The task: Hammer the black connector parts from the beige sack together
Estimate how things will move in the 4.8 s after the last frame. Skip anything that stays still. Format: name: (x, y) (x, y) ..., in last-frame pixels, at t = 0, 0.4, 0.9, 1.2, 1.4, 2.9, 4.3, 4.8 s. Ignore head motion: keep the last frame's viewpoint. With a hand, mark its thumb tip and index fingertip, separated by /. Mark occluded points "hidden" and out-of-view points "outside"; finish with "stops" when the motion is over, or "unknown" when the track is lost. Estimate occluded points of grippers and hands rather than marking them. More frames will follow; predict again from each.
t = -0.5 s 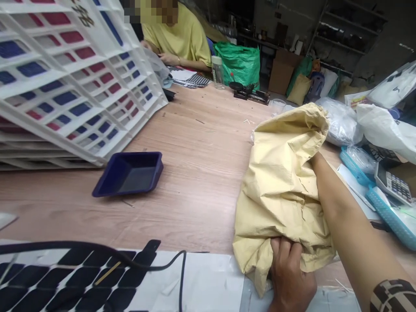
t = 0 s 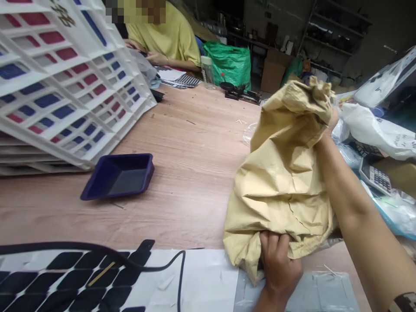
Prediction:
beige sack: (283, 180) (292, 125) (266, 139) (283, 171) (281, 178) (279, 180) (296, 165) (296, 165)
left hand: (289, 246)/(292, 245) (285, 236)/(285, 230) (280, 231)/(279, 232) (281, 234)/(277, 228) (280, 235)/(277, 228) (278, 238)/(274, 223) outside outside

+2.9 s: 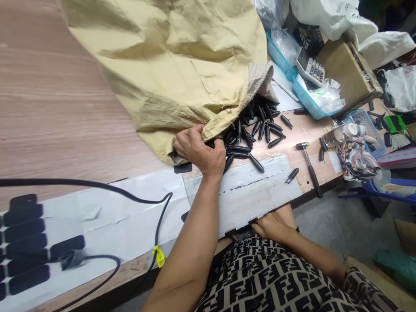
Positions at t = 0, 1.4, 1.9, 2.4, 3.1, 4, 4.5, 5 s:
beige sack: (182, 65) (180, 11) stops
small hammer: (310, 168) (310, 168) (310, 168) (310, 168) (310, 168) (309, 164) (296, 189) (266, 208)
off-white woven bag: hidden (253, 239) (247, 233) (250, 233) (251, 240) (259, 256) stops
black connector: hidden (231, 166) (231, 166) (231, 166) (231, 166) (229, 164) (242, 184) (239, 186)
left hand: (216, 142)/(205, 128) (229, 232)/(222, 242) (216, 220)/(214, 217) (212, 228)/(209, 230) (208, 234)/(206, 235) (233, 167)/(229, 164) (244, 188)/(243, 183) (245, 190)/(244, 186)

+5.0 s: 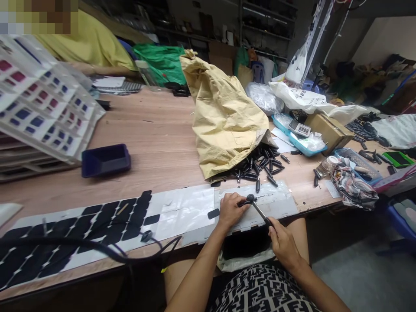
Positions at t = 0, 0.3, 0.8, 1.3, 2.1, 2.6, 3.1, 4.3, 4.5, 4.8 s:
small hammer: (262, 214) (267, 210) (284, 193) (292, 199) (294, 199) (274, 211) (268, 210) (292, 196) stops
left hand: (248, 205)/(248, 201) (248, 204)/(248, 202) (248, 204)/(248, 200) (251, 248)/(255, 240) (250, 200)/(250, 198) (250, 201)/(250, 198) (250, 201)/(250, 197) (255, 232)/(255, 225) (250, 195)/(250, 188) (249, 182)/(250, 179)
right hand: (271, 228)/(265, 217) (275, 225)/(270, 214) (286, 205)/(283, 203) (294, 201)/(289, 203) (295, 202)/(289, 204) (278, 221)/(274, 216) (273, 221)/(269, 214) (294, 196)/(290, 200) stops

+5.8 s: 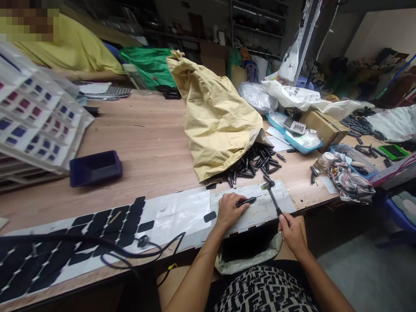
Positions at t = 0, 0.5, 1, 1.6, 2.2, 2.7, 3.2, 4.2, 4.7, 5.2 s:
small hammer: (276, 203) (261, 215) (266, 212) (290, 194) (289, 194) (289, 193) (280, 199) (269, 212) (289, 193) (289, 193)
black connector: (246, 201) (245, 201) (246, 202) (250, 220) hidden hidden hidden hidden hidden hidden
black connector: hidden hidden hidden hidden hidden (241, 198) (247, 201) (246, 201) (248, 215) hidden
left hand: (247, 203)/(247, 200) (247, 204)/(247, 200) (247, 205)/(247, 200) (252, 222)/(252, 218) (232, 181)/(229, 182) (242, 200)/(241, 196) (247, 203)/(249, 198) (247, 203)/(250, 199) (251, 219)/(252, 216) (249, 181)/(248, 178)
right hand: (280, 216)/(277, 223) (269, 225)/(265, 220) (274, 222)/(271, 218) (291, 194)/(287, 199) (290, 194)/(286, 200) (290, 195)/(286, 200) (284, 208)/(282, 217) (278, 220)/(275, 216) (290, 193)/(286, 199) (290, 194)/(287, 199)

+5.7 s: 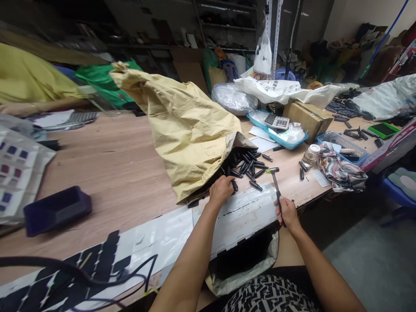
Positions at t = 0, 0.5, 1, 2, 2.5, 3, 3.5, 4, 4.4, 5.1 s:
small hammer: (278, 192) (277, 193) (277, 192) (261, 215) (259, 218) (256, 218) (259, 220) (256, 221) (254, 223) (260, 221)
left hand: (230, 182)/(235, 178) (242, 182)/(236, 186) (236, 210)/(235, 207) (237, 212)/(237, 207) (237, 213)/(237, 207) (237, 213)/(238, 208) (236, 215)/(237, 208) (237, 215)/(234, 202) (236, 215)/(233, 202) (237, 215)/(238, 206)
right hand: (279, 196)/(276, 203) (279, 196)/(276, 202) (279, 196)/(276, 203) (266, 226)/(265, 228) (265, 228)/(264, 228) (263, 229)/(261, 228) (265, 230)/(264, 229) (264, 232)/(261, 229) (263, 234)/(261, 230) (267, 231)/(266, 229)

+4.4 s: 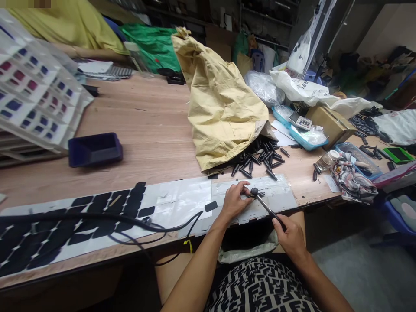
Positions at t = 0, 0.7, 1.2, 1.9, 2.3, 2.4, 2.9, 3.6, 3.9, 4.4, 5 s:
small hammer: (268, 209) (273, 209) (274, 209) (285, 198) (286, 199) (287, 199) (287, 199) (287, 199) (287, 199) (285, 198) (270, 207)
black connector: (252, 195) (251, 196) (251, 197) (253, 191) (245, 209) (247, 213) (247, 216) (247, 218) (250, 216) (252, 194) (250, 197)
left hand: (251, 198)/(251, 186) (251, 199)/(253, 190) (253, 199)/(255, 195) (252, 195)/(253, 193) (240, 207)/(245, 204) (242, 211)/(247, 207) (247, 221)/(251, 207) (252, 224)/(252, 219) (253, 221)/(255, 216) (249, 198)/(252, 192) (248, 200)/(248, 186)
right hand: (276, 220)/(272, 217) (280, 218)/(277, 217) (281, 218)/(278, 217) (287, 209)/(283, 217) unknown

